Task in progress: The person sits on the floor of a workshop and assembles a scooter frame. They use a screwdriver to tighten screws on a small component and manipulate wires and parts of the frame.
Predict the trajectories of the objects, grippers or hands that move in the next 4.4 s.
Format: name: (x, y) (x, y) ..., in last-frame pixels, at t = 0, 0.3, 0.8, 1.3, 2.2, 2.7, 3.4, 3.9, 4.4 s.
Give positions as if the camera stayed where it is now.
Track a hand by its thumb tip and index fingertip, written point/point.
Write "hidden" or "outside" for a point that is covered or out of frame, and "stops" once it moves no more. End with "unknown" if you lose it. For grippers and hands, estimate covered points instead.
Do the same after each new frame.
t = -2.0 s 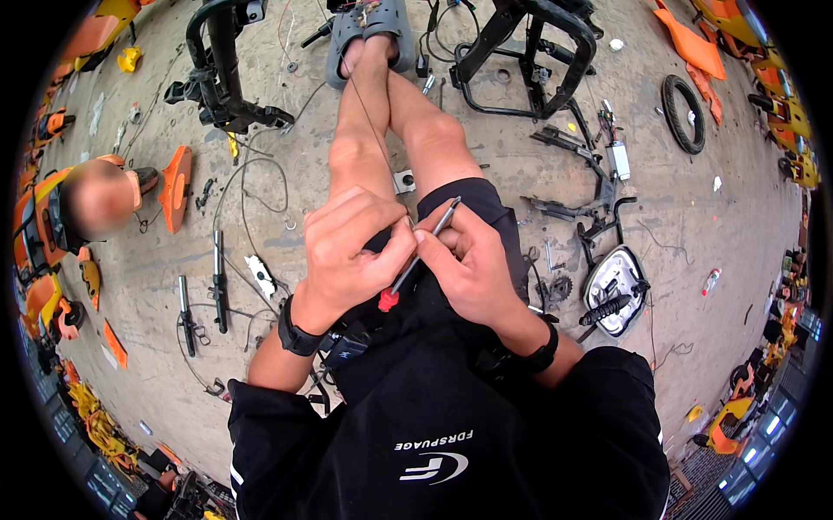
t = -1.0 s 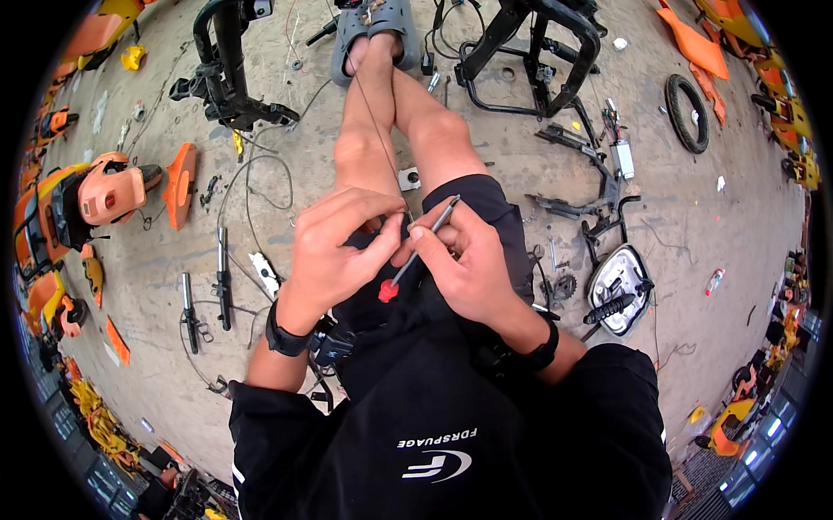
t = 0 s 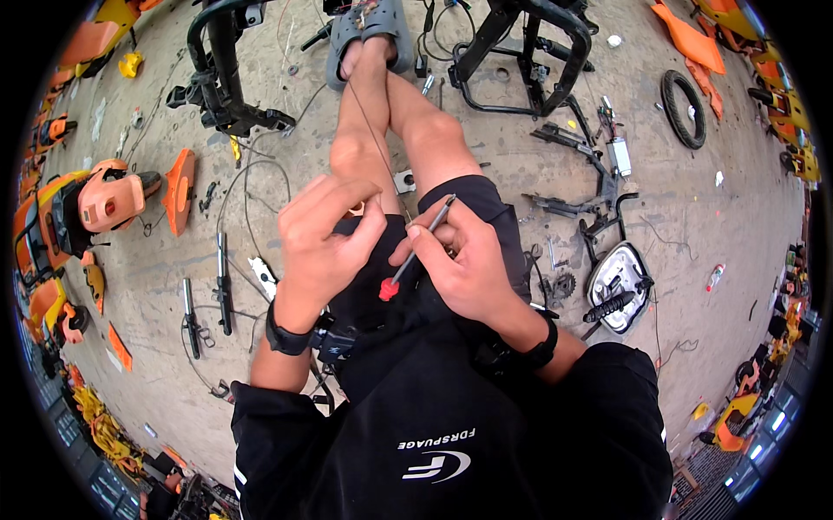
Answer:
long thin wire: (377, 143) (372, 137) (374, 137) (373, 142) (365, 134) (368, 131) (364, 132) (362, 136) (370, 138)
left hand: (373, 204)/(376, 196) (389, 219)/(392, 206) (392, 213)/(393, 209) (383, 211)/(384, 205) (374, 208)/(391, 194) (385, 213)/(395, 190) (381, 216)/(389, 193) (378, 209)/(390, 196) (388, 218)/(394, 202)

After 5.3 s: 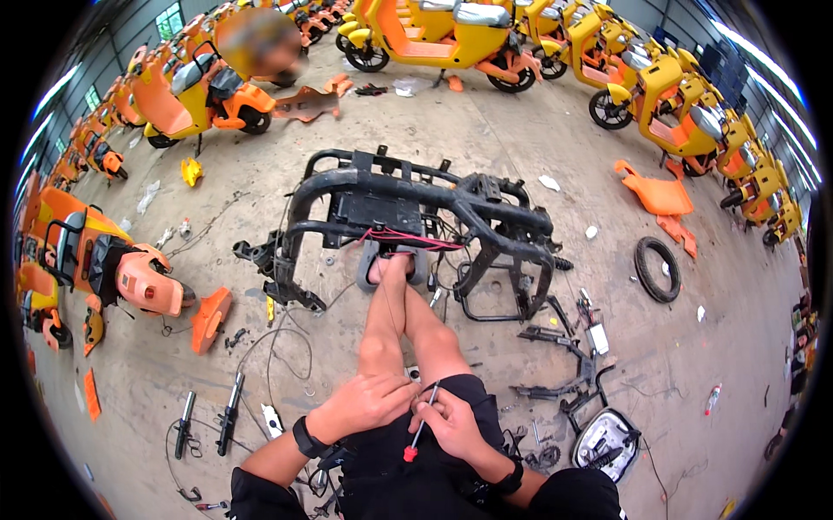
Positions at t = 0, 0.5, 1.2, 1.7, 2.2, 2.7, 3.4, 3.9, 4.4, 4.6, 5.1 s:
long thin wire: (398, 331) (393, 331) (390, 325) (400, 330) (402, 333) (400, 333) (426, 333) (437, 338) stops
left hand: (410, 402)/(415, 386) (411, 399)/(411, 388) (392, 377)/(395, 369) (414, 395)/(415, 386) (417, 391)/(415, 388) (395, 382)/(397, 378) (405, 389)/(403, 384) (396, 387)/(403, 374) (399, 385)/(408, 376) stops

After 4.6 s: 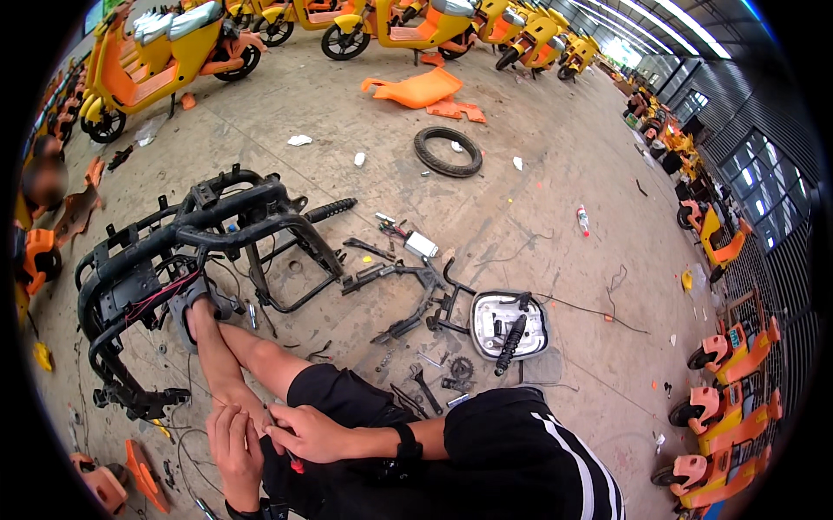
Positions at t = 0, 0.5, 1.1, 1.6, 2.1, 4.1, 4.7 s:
red-handled screwdriver: (282, 445) (282, 444) (285, 443) (290, 434) (289, 421) (301, 424) (300, 428)
long thin wire: (238, 367) (238, 368) (239, 364) (236, 385) (241, 375) (242, 382) (244, 389)
left hand: (247, 426)/(243, 416) (247, 425)/(242, 415) (247, 422)/(241, 414) (304, 457)/(282, 446) (284, 434)/(279, 425) (304, 434)/(293, 434) (304, 435)/(294, 438)
right hand: (269, 428)/(277, 428) (269, 430)/(276, 430) (271, 428)/(278, 429) (289, 412)/(283, 417) (301, 388)/(298, 397) (296, 412)/(286, 415) (316, 409)/(308, 413)

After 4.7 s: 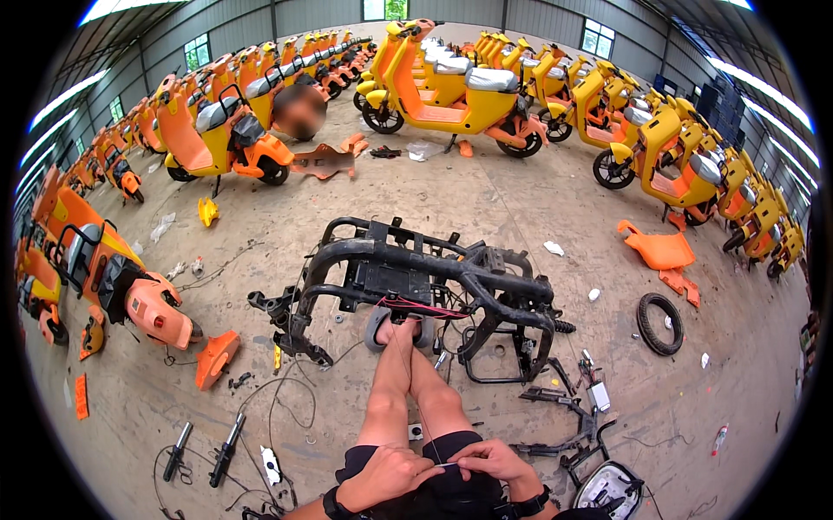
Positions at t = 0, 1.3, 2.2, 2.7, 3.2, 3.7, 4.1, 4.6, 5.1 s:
red-handled screwdriver: (437, 465) (419, 458) (381, 462) (364, 457) (366, 451) (371, 447) (376, 452) (376, 457) (358, 460)
long thin wire: (423, 411) (423, 405) (409, 405) (387, 407) (378, 400) (380, 396) (389, 396) (386, 401) (382, 398)
left hand: (441, 472)/(428, 468) (420, 459)/(417, 447) (396, 461)/(406, 447) (374, 456)/(380, 449) (378, 458)/(387, 451) (380, 453)/(390, 445) (383, 461)/(392, 450) (383, 460)/(382, 460) (368, 456)/(373, 457)
right hand: (461, 462)/(449, 461) (451, 455)/(445, 460) (414, 471)/(406, 474) (400, 469)/(396, 464) (389, 444)/(388, 433) (388, 442)/(385, 435) (396, 441)/(394, 433) (393, 452)/(390, 438) (390, 465)/(389, 457)

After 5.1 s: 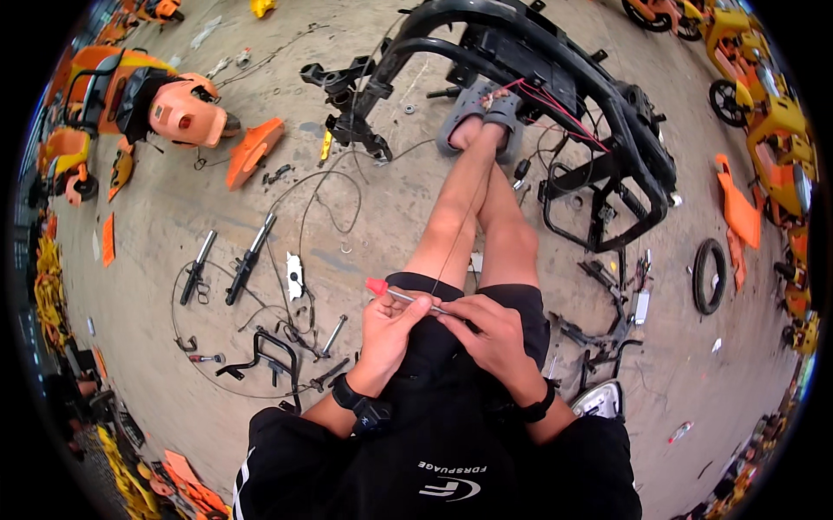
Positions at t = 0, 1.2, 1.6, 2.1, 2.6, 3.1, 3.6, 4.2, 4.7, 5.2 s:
red-handled screwdriver: (409, 300) (426, 295) (421, 301) (446, 309) (450, 310) (443, 312) (451, 309) (446, 313) (454, 310) (454, 306)
long thin wire: (463, 221) (468, 229) (468, 231) (482, 236) (480, 233) (478, 239) (474, 241) (480, 239) (480, 223) (483, 224)
left hand: (422, 298)/(427, 300) (445, 307)/(458, 294) (437, 307)/(447, 288) (452, 319)/(459, 305) (450, 317)/(459, 303) (451, 327)/(464, 293) (454, 329)/(464, 293) (449, 334)/(461, 293) (448, 333)/(457, 296) (441, 330)/(456, 303)
right hand: (448, 317)/(450, 305) (458, 321)/(454, 309) (500, 307)/(507, 296) (470, 297)/(472, 281) (468, 288)/(467, 281) (467, 305)/(473, 291) (468, 300)/(470, 291) (470, 308)/(474, 289) (466, 306)/(467, 281) (462, 301)/(471, 280)

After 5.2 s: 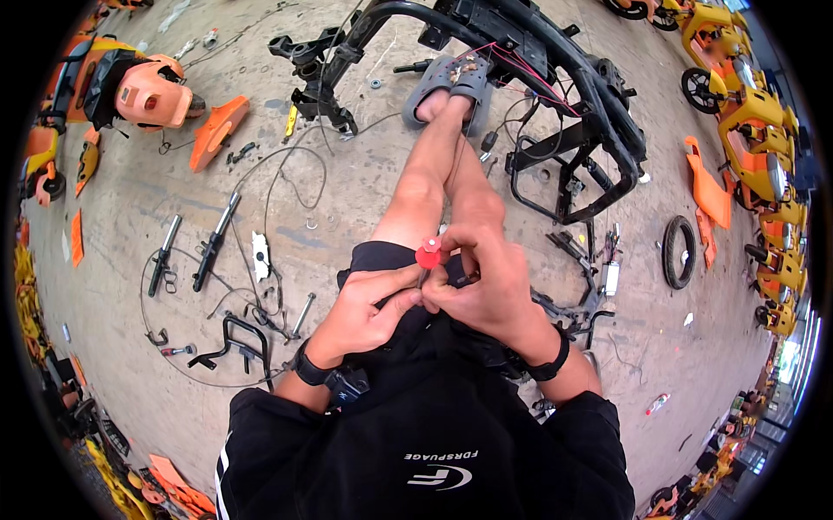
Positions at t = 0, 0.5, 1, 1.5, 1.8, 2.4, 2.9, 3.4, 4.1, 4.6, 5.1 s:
red-handled screwdriver: (427, 268) (420, 272) (407, 270) (419, 274) (435, 277) (432, 274) (413, 268) (387, 259) (332, 225) (327, 231) (331, 232)
long thin wire: (454, 182) (457, 190) (450, 194) (454, 193) (456, 189) (458, 187) (448, 184) (430, 190) (380, 195) (384, 173) (380, 185)
left hand: (415, 294)/(430, 264) (420, 294)/(434, 268) (415, 292)/(430, 264) (419, 295)/(433, 271) (419, 296)/(433, 268) (419, 296)/(434, 269) (411, 295)/(426, 263) (397, 278)/(405, 260) (345, 240)/(347, 222) (331, 237)/(339, 225) (304, 225)/(304, 197)
right hand: (435, 261)/(446, 236) (445, 262)/(460, 240) (486, 244)/(505, 222) (443, 268)/(450, 249) (439, 269)/(446, 241) (448, 257)/(460, 234) (472, 250)/(462, 235) (432, 257)/(428, 244) (386, 223)/(371, 203) (371, 254)/(374, 236) (376, 253)/(373, 242)

